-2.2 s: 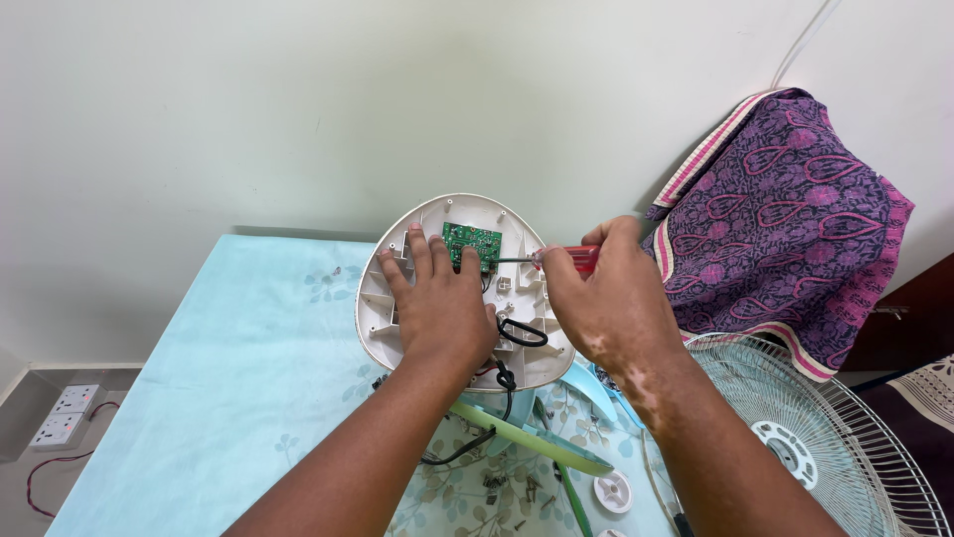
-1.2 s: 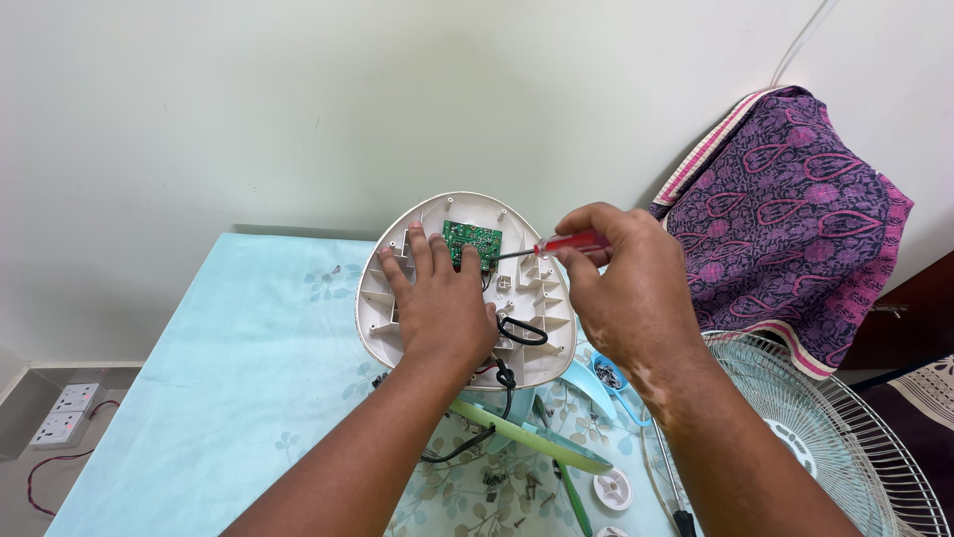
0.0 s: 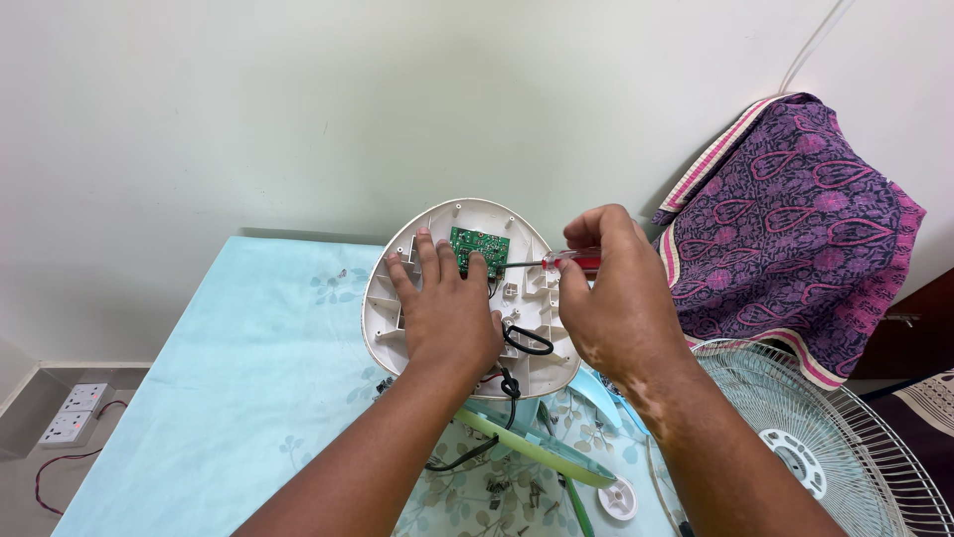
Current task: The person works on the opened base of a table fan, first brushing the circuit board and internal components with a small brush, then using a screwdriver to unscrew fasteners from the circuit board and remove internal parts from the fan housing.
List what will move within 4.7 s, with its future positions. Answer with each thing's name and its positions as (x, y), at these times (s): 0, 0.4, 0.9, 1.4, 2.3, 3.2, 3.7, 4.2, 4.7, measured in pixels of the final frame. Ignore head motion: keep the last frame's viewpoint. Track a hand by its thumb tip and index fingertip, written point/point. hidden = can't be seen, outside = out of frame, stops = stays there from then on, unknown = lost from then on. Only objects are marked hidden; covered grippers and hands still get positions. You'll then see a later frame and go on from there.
right hand: (562, 260)/(576, 235) (557, 251)/(582, 238) (551, 245)/(568, 228) (544, 245)/(561, 219) (538, 240)/(565, 244) (547, 245)/(559, 221) (540, 248)/(555, 228) (533, 249)/(545, 225) (538, 239)/(557, 240)

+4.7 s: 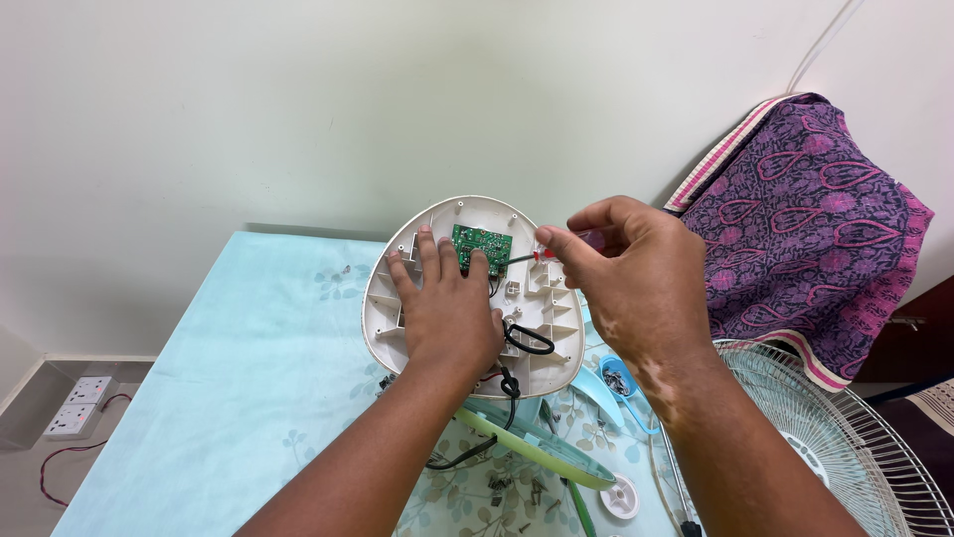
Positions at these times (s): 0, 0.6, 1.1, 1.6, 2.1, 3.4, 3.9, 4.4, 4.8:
red-handled screwdriver: (552, 251) (543, 227) (543, 220) (541, 221) (542, 223) (537, 216) stops
right hand: (544, 236)/(563, 237) (558, 221)/(567, 202) (559, 215)/(568, 196) (550, 208)/(555, 196) (559, 213)/(561, 204) (549, 207)/(558, 213) (557, 207)/(569, 197) (546, 204)/(561, 208) (563, 214)/(561, 187)

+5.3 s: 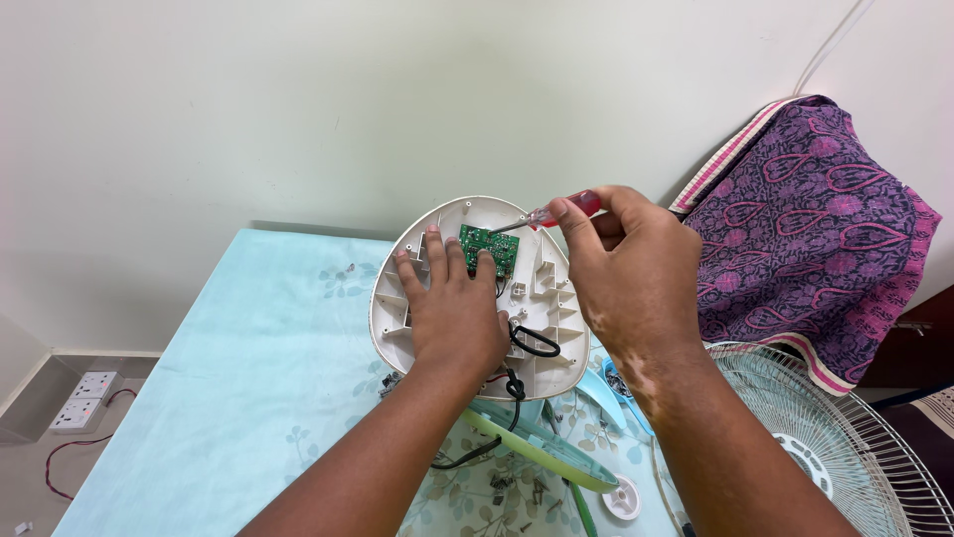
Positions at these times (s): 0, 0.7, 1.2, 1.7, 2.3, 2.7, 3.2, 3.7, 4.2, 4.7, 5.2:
red-handled screwdriver: (546, 215) (549, 221) (553, 212) (560, 222) (564, 219) (560, 221) (557, 227) (528, 335) (565, 420) (558, 420) (539, 402)
white fan base with circuit board: (480, 298) (481, 299) (485, 302) (489, 306) (486, 302) (487, 303) (482, 298) (490, 305) (500, 308) (496, 306) (489, 304)
left hand: (500, 317)/(478, 252) (502, 319)/(479, 252) (504, 319)/(483, 253) (509, 323)/(489, 257) (506, 320)/(484, 254) (506, 320)/(486, 255) (502, 319)/(480, 253) (513, 331)/(493, 253) (517, 321)/(503, 257) (512, 326)/(498, 258) (523, 324)/(492, 255)
right hand: (556, 207)/(569, 208) (562, 212)/(574, 208) (568, 209)/(584, 200) (563, 201)/(584, 223) (586, 224)/(586, 181) (566, 204)/(579, 206) (576, 232)/(584, 204) (551, 248)/(536, 241) (532, 298)/(524, 291) (523, 315)/(520, 292) (537, 309)/(535, 295)

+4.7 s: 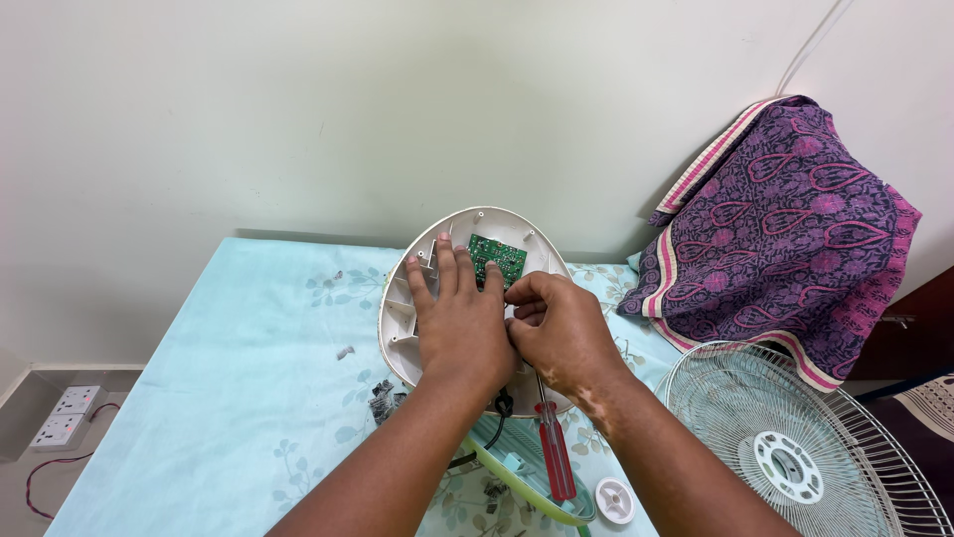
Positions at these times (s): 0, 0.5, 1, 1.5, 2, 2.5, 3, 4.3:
red-handled screwdriver: (549, 427) (529, 408) (507, 389) (502, 390) (497, 355) (575, 220) (555, 253) (540, 210)
left hand: (501, 332)/(486, 264) (512, 330)/(479, 261) (511, 332)/(482, 259) (497, 334)/(484, 262) (483, 312)/(476, 261) stops
right hand: (511, 322)/(508, 298) (526, 314)/(523, 300) (523, 340)/(513, 326) (519, 386)/(494, 333) (515, 354)/(510, 337) (547, 240)/(553, 236) (525, 249)/(531, 242) (525, 186)/(547, 214)

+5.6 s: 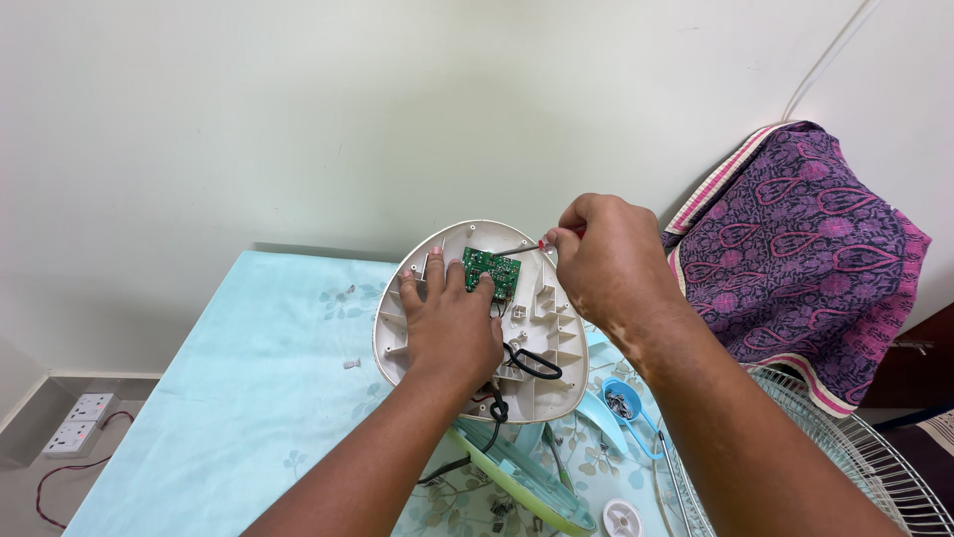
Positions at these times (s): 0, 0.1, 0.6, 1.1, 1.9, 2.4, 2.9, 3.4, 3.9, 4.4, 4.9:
red-handled screwdriver: (553, 242) (551, 236) (554, 243) (546, 233) (537, 241) (528, 248) (525, 247) (514, 278) (521, 274) (517, 268) (506, 276)
right hand: (550, 236)/(561, 241) (556, 239)/(549, 232) (550, 234)/(576, 261) (558, 248)/(554, 219) (541, 231)/(561, 243) (528, 245)/(542, 231) (524, 245)/(536, 227) (509, 258)/(531, 257) (519, 264)/(541, 289) (510, 255)/(538, 257) (491, 265)/(531, 248)

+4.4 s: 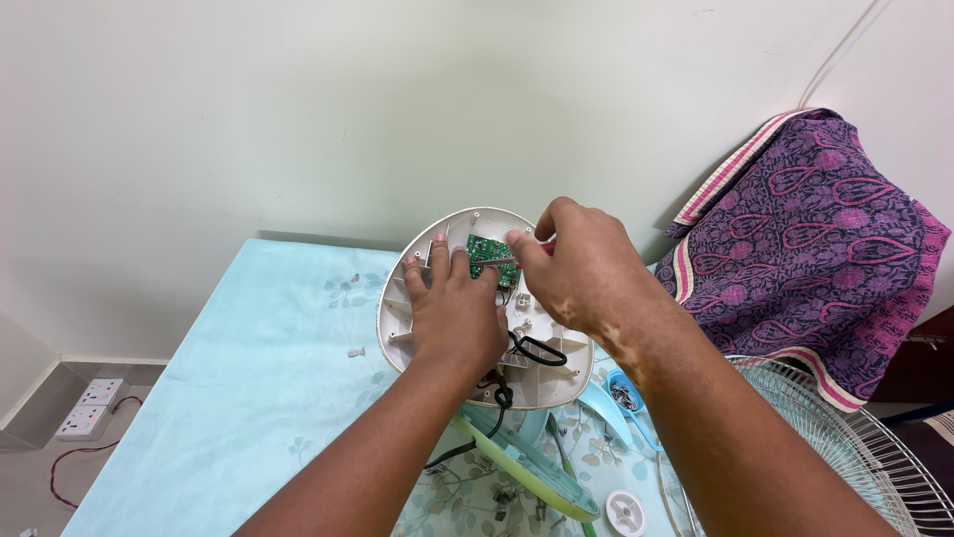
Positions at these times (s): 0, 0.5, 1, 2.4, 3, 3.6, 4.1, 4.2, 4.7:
red-handled screwdriver: (522, 257) (511, 265) (523, 248) (520, 235) (518, 242) (522, 245) (590, 258) (585, 269) (556, 275)
white fan base with circuit board: (484, 309) (487, 311) (486, 311) (485, 310) (485, 309) (479, 309) (476, 300) (475, 299) (465, 298)
left hand: (499, 313)/(488, 270) (498, 313)/(488, 268) (498, 314)/(489, 270) (498, 314)/(487, 268) (497, 314)/(488, 266) (489, 314)/(480, 270) (483, 305)/(473, 261) (482, 305)/(472, 263) (474, 302)/(462, 261)
right hand: (516, 244)/(544, 246) (496, 254)/(537, 237) (522, 250)/(539, 242) (523, 226)/(561, 203) (512, 245)/(548, 234) (521, 230)/(558, 263) (582, 231)/(608, 252) (572, 235)/(601, 254) (544, 259)/(571, 273)

